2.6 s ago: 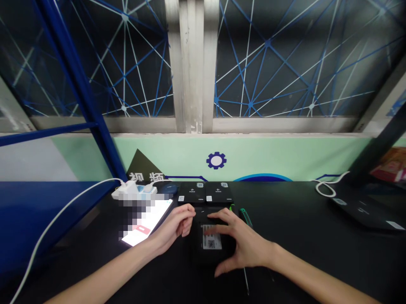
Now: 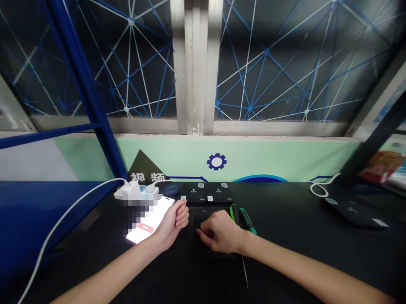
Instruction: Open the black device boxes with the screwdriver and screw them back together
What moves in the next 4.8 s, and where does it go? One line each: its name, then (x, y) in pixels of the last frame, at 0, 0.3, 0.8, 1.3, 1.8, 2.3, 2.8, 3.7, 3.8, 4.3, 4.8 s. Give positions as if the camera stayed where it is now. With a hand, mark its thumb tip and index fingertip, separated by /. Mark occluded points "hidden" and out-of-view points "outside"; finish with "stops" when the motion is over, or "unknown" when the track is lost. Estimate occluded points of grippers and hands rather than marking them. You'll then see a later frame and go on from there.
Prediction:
bright green and black screwdriver: (234, 219) (234, 219) (234, 219) (234, 219) (234, 219) (237, 227) (252, 202) (243, 205) (242, 205) (239, 208) (239, 208)
left hand: (188, 201)/(177, 215) (189, 201)/(178, 215) (190, 201)/(179, 215) (190, 200)/(180, 214) (200, 208)/(188, 224) (205, 225)/(203, 220) (207, 230)/(205, 225) (205, 228)/(204, 225) stops
right hand: (201, 232)/(212, 239) (201, 234)/(212, 240) (202, 234)/(212, 240) (201, 235)/(209, 241) (237, 205)/(246, 216) (233, 218)/(244, 227) (246, 190)/(245, 201) (241, 200)/(241, 204) (241, 201)/(240, 205) (237, 205)/(236, 207) (236, 207)/(235, 209)

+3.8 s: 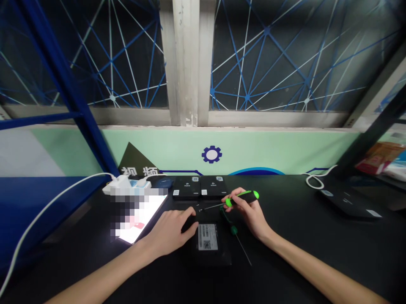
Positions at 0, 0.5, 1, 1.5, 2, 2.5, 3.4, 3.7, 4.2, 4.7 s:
black device box with white label: (209, 240) (209, 240) (209, 240) (207, 238) (205, 231) stops
left hand: (198, 223)/(195, 219) (196, 222)/(193, 219) (196, 222)/(194, 219) (196, 220)/(194, 218) (194, 215)/(191, 213) (194, 220)/(200, 217) (193, 222)/(198, 224) (193, 221)/(199, 223) (194, 227)/(204, 225) (189, 214)/(195, 216)
right hand: (234, 195)/(234, 199) (231, 199)/(230, 202) (230, 201)/(228, 203) (231, 197)/(230, 199) (240, 189)/(238, 193) (235, 190)/(234, 197) (236, 191)/(236, 198) (236, 190)/(235, 197) (234, 191)/(233, 197) (231, 194)/(231, 200)

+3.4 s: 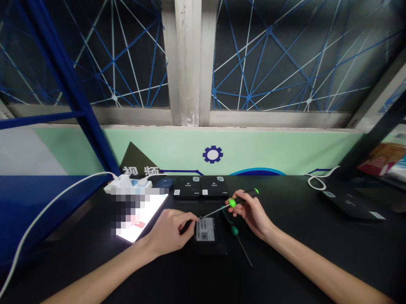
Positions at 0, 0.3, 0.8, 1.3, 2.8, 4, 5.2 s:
bright green and black screwdriver: (234, 202) (234, 201) (232, 202) (229, 203) (229, 202) (238, 201) (247, 198)
left hand: (194, 222)/(199, 223) (193, 221)/(199, 223) (195, 226)/(205, 225) (190, 214)/(195, 216) (193, 219)/(196, 224) (193, 222)/(199, 224) (195, 230)/(203, 228)
right hand: (237, 191)/(237, 198) (237, 190)/(236, 197) (235, 191)/(234, 198) (232, 194)/(232, 200) (232, 195)/(232, 199) (239, 191)/(241, 198) (247, 181)/(247, 193)

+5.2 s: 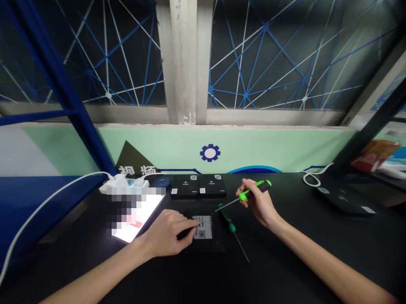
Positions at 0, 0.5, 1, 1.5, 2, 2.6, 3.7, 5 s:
black device box with white label: (204, 231) (203, 230) (204, 230) (204, 230) (204, 230) (201, 228) (202, 223) (202, 223)
bright green and black screwdriver: (244, 196) (242, 202) (239, 203) (240, 205) (241, 209) (239, 203) (217, 185) (219, 188)
left hand: (193, 229)/(201, 226) (193, 228)/(202, 225) (193, 223)/(200, 220) (192, 218)/(197, 211) (192, 218)/(197, 212) (194, 219)/(195, 203) (196, 228)/(198, 200) (197, 227)/(200, 202)
right hand: (244, 179)/(244, 190) (240, 186)/(242, 199) (236, 188)/(236, 202) (236, 188)/(238, 202) (235, 193)/(239, 206) (235, 190)/(237, 202) (206, 178)/(217, 181) (214, 198)/(208, 198)

